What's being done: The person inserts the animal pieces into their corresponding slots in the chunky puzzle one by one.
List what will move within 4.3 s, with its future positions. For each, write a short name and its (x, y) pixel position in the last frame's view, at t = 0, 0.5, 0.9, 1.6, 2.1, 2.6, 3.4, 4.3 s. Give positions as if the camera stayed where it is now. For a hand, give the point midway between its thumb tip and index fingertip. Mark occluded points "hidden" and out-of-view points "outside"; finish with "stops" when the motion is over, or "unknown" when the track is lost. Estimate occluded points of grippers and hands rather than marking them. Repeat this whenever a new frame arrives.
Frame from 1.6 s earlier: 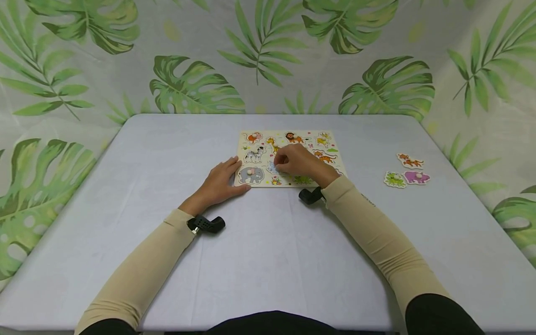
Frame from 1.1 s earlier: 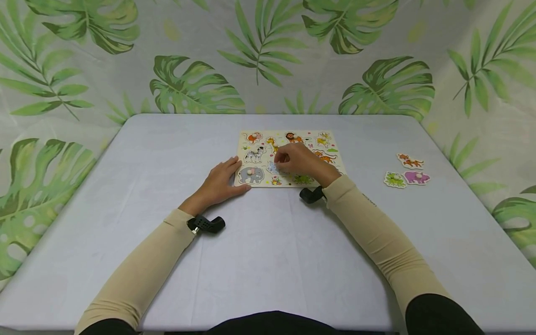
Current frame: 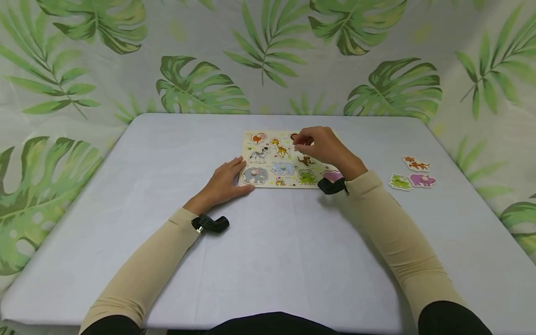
right hand: (298, 148) (318, 153) (332, 157) (347, 159) (360, 160) (376, 160) (395, 169) (401, 179)

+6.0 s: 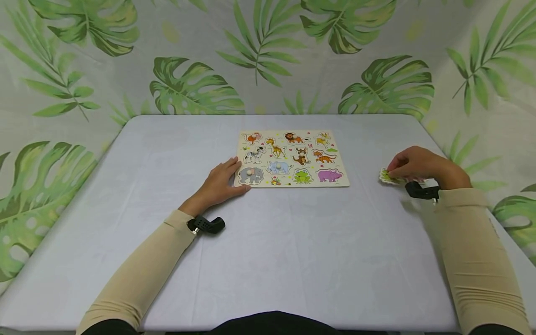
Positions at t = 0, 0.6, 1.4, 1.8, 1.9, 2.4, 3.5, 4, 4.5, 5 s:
green frog puzzle piece: (389, 177) (371, 173) (352, 171) (344, 165) (341, 164) (325, 156) (312, 159) (308, 166) (305, 172) (303, 175)
right hand: (390, 174) (372, 172) (354, 169) (346, 163) (343, 162) (326, 154) (314, 159) (310, 165) (307, 170) (305, 173)

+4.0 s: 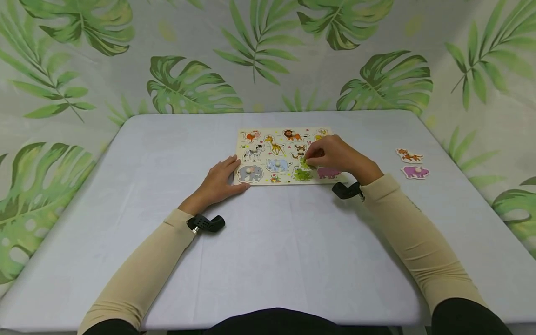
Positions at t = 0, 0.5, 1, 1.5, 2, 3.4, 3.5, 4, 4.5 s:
green frog puzzle piece: (307, 164) (304, 169) stops
right hand: (309, 163) (306, 167) (305, 170) (303, 172) (303, 172) (304, 171) (304, 169) (318, 154) (338, 138)

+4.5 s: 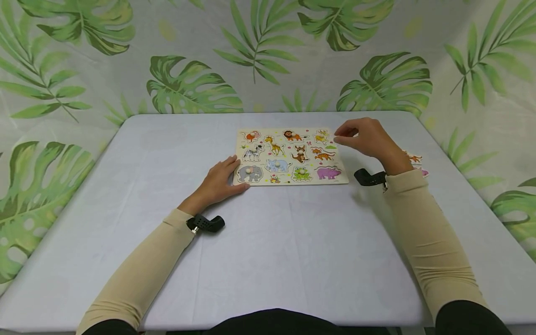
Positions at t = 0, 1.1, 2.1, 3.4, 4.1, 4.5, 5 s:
right hand: (338, 139) (375, 130) (395, 137) (410, 151) (411, 154) stops

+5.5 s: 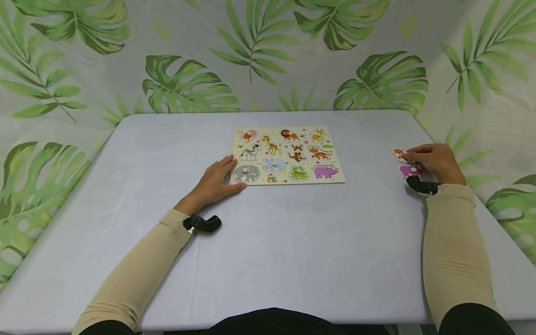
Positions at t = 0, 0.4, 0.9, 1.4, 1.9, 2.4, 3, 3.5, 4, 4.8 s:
orange tiger puzzle piece: (405, 155) (405, 155) (404, 155) (404, 153) (399, 147) (384, 148) (369, 148) (363, 147) (357, 146) (352, 144)
right hand: (404, 156) (405, 155) (407, 154) (408, 152) (403, 146) (389, 146) (374, 147) (367, 146) (361, 145) (356, 143)

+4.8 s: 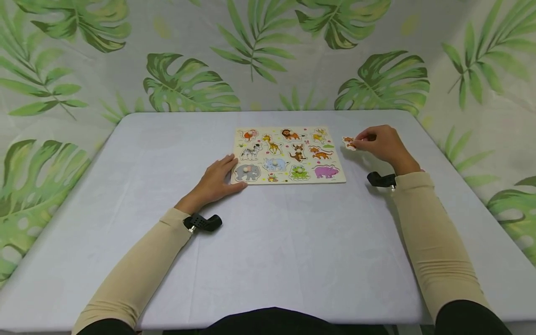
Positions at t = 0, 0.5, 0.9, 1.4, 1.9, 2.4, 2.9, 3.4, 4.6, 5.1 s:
orange tiger puzzle piece: (353, 144) (345, 141) (335, 138) (330, 140) (324, 146) (321, 150) stops
right hand: (357, 143) (350, 140) (340, 137) (335, 138) (329, 144) (325, 148) (324, 150) stops

